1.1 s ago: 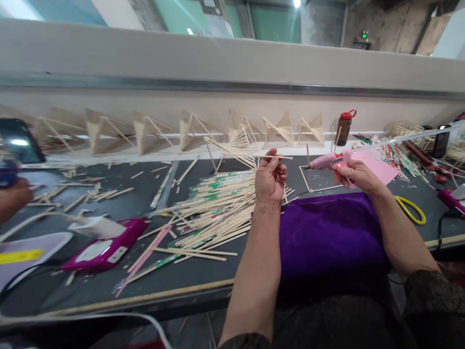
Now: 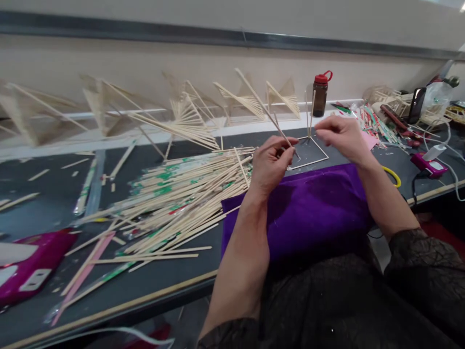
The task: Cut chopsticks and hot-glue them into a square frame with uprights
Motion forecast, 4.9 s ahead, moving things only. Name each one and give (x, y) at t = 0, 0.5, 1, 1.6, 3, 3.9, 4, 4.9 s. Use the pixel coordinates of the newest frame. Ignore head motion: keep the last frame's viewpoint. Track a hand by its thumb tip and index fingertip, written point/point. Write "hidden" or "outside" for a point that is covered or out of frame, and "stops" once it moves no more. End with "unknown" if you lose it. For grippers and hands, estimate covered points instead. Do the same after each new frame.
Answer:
wooden chopstick: (268, 113) (318, 120) (296, 136) (298, 137) (296, 139) (292, 139) stops
left hand: (293, 151)/(297, 147) (280, 151)/(281, 146) (288, 170)/(288, 164) (286, 171)/(288, 169) stops
right hand: (318, 134)/(315, 135) (302, 128)/(307, 137) (288, 146)/(292, 152) (289, 147)/(294, 154) (288, 150)/(292, 157) (286, 151)/(286, 158) (286, 152)/(287, 158) (288, 158)/(286, 163)

